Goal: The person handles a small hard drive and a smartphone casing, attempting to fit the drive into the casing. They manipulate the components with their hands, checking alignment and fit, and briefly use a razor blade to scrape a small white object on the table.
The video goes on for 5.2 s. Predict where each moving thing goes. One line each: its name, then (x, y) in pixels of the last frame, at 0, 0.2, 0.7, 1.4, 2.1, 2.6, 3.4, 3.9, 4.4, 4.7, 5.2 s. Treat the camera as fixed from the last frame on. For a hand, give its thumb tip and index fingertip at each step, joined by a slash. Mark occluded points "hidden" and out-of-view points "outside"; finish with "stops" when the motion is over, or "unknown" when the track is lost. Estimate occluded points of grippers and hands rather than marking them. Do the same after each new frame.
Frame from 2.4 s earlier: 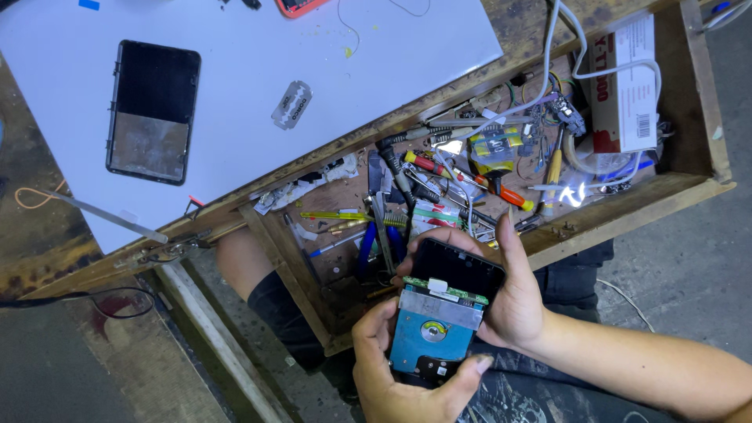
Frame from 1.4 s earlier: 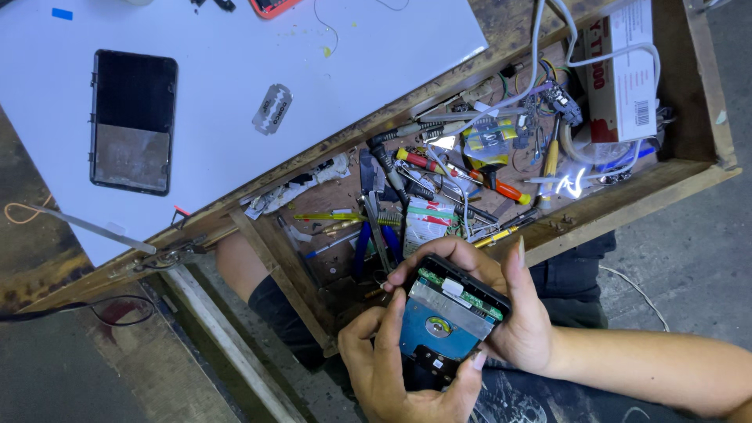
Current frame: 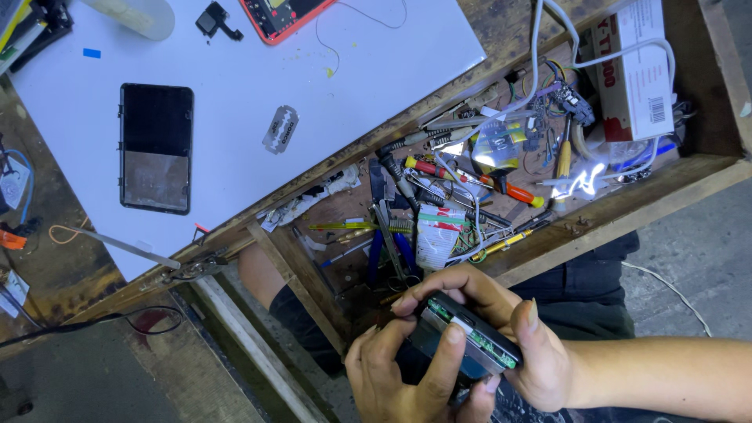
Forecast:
teal-labelled hard drive: (452, 347) (460, 352) (473, 369) (475, 374) (486, 370) (480, 340) (463, 286) (458, 293) (457, 288) (456, 289) (475, 308)
black enclosure shell: (470, 324) (476, 335) (483, 355) (483, 361) (498, 356) (488, 322) (466, 282) (459, 288) (459, 285) (457, 285) (476, 304)
left hand: (490, 378)/(453, 331) (491, 385)/(458, 339) (490, 391)/(455, 351) (493, 387)/(433, 345) (492, 379)/(459, 356) (495, 377)/(460, 327) (487, 382)/(473, 353) (492, 370)/(475, 350) (491, 364)/(479, 344) (488, 360)/(486, 340) (436, 377)/(463, 359)
right hand: (537, 312)/(421, 296) (536, 333)/(421, 303) (553, 362)/(428, 312) (568, 366)/(430, 316) (575, 345)/(439, 327) (534, 379)/(431, 287) (475, 249)/(418, 215) (464, 257)/(415, 229) (465, 248)/(415, 223) (459, 276)/(418, 224) (481, 305)/(431, 240)

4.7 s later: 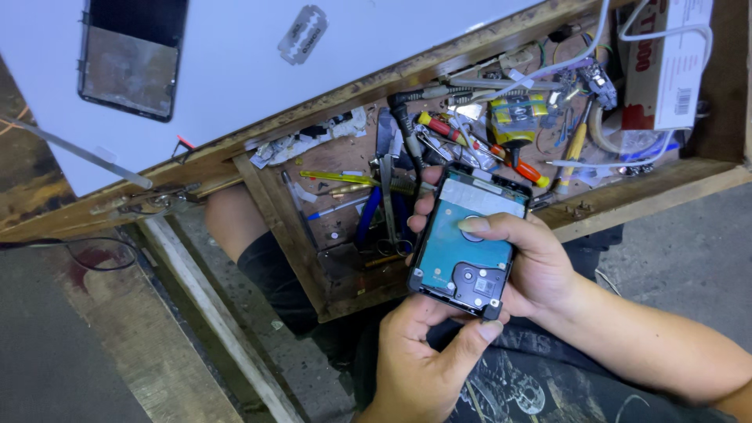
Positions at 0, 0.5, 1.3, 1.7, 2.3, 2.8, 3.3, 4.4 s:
teal-labelled hard drive: (468, 246) (490, 265) (494, 277) (491, 273) (475, 252) (475, 296) (467, 387) (457, 338)
black enclosure shell: (470, 242) (492, 261) (495, 273) (492, 268) (478, 248) (482, 290) (480, 374) (463, 330)
left hand: (491, 322)/(489, 303) (439, 330)/(463, 319) (429, 334)/(449, 301) (427, 323)/(448, 311) (476, 314)/(484, 305) (425, 329)/(420, 305) (471, 408)/(454, 348) (457, 352)/(441, 312)
right hand: (477, 229)/(435, 174) (501, 260)/(449, 191) (495, 285)/(449, 213) (491, 276)/(450, 217) (471, 257)/(437, 196) (465, 315)/(418, 263) (482, 403)/(434, 363) (466, 361)/(448, 343)

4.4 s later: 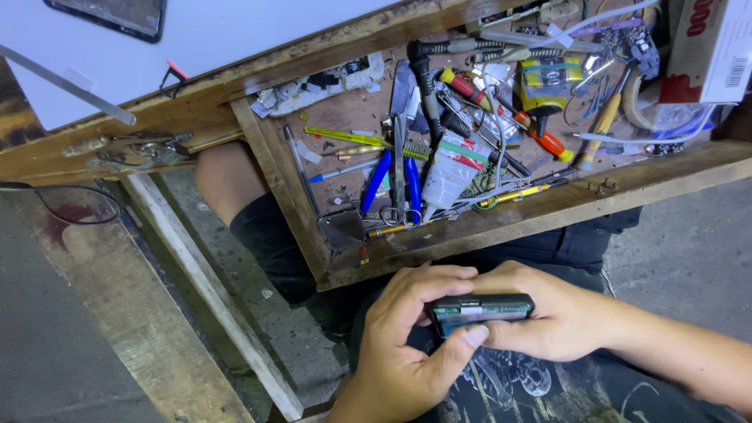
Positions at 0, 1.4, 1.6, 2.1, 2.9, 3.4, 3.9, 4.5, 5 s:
teal-labelled hard drive: (472, 317) (482, 322) (482, 325) (477, 299) (489, 305) (479, 304) (475, 313) (471, 314) (468, 301)
black enclosure shell: (479, 309) (479, 314) (480, 317) (476, 294) (486, 298) (479, 298) (474, 304) (468, 305) (467, 296)
left hand: (477, 331)/(461, 288) (472, 320)/(461, 298) (472, 325)/(464, 303) (457, 297)/(423, 231) (456, 299)/(448, 260) (445, 292)/(437, 268) (440, 290)/(437, 277) (450, 277)/(439, 266) (438, 271)/(434, 258)
right hand: (479, 342)/(459, 324) (474, 343)/(489, 330) (483, 346)/(481, 331) (478, 302)/(433, 266) (485, 300)/(449, 262) (478, 299)/(466, 274) (498, 276)/(477, 263) (486, 274)/(466, 263) (483, 289)/(452, 245)

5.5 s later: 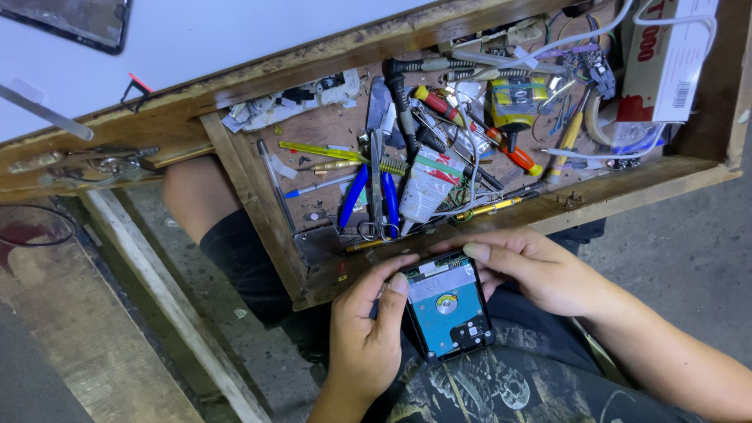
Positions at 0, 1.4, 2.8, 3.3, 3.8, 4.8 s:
teal-labelled hard drive: (448, 309) (460, 330) (460, 256) (438, 246) (439, 240) (443, 216)
black enclosure shell: (447, 305) (451, 313) (460, 254) (439, 242) (441, 235) (446, 212)
black enclosure cover with foil patch: (71, 18) (71, 18) outside (287, 253) (331, 260) (389, 253)
left hand: (401, 278)/(411, 261) (445, 317)/(433, 302) outside (258, 292)/(242, 221) (368, 328)/(327, 233) (421, 300)/(357, 231)
right hand: (475, 254)/(437, 251) (489, 314)/(459, 289) (480, 248)/(455, 240) (458, 245)/(437, 229) (459, 246)/(443, 220) (465, 233)/(447, 198)

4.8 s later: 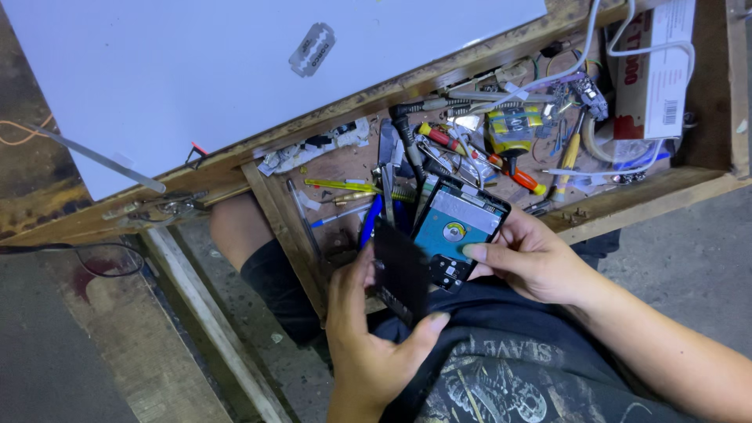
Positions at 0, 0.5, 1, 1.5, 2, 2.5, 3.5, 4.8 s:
black enclosure cover with foil patch: (401, 273) (433, 268) (372, 289) (356, 277) (341, 283) (358, 285) (422, 285) (414, 379)
left hand: (432, 316)/(372, 254) (455, 302)/(387, 246) (379, 310)/(404, 281) (366, 305)/(351, 275) (344, 287)/(339, 269) (356, 287)/(360, 262) (463, 306)/(389, 239) (431, 409)/(414, 407)
right hand: (477, 251)/(459, 217) (519, 213)/(491, 239) (520, 210)/(497, 252) (514, 208)/(499, 260) (514, 208)/(500, 259) (515, 206)/(492, 246) (517, 224)/(474, 221) (524, 213)/(503, 267)

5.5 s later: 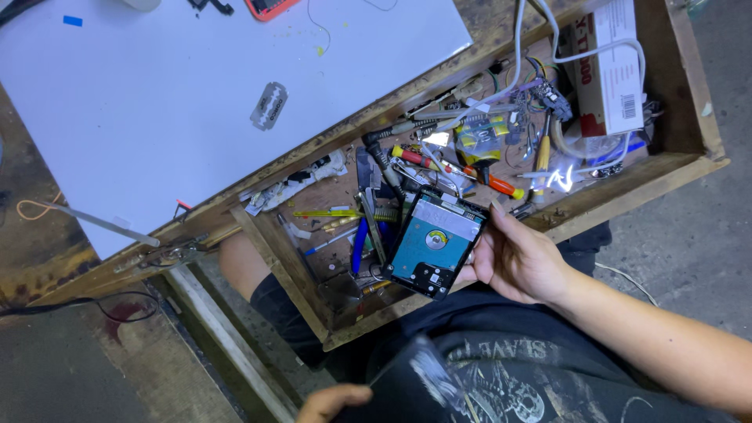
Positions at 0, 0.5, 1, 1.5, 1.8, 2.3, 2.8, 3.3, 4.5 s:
black enclosure shell: (436, 242) (436, 244) (450, 213) (451, 219) (449, 225) (443, 237) (441, 252) (442, 259) (442, 273)
black enclosure cover with foil patch: (411, 383) (428, 391) (433, 254) (431, 243) (427, 243) (426, 252) (426, 264) (427, 269) (424, 279)
left hand: (382, 410)/(382, 388) (398, 399)/(404, 385) (457, 297)/(433, 258) (450, 279)/(431, 239) (447, 276)/(427, 238) (451, 281)/(419, 244) (446, 294)/(421, 254) (444, 298)/(424, 260) (446, 306)/(426, 276)
right hand: (502, 207)/(487, 265) (501, 212)/(482, 261) (494, 222)/(451, 224) (489, 228)/(446, 219) (482, 234)/(439, 224) (478, 251)/(434, 229) (478, 269)/(434, 237) (477, 277)/(434, 240) (478, 304)/(437, 249)

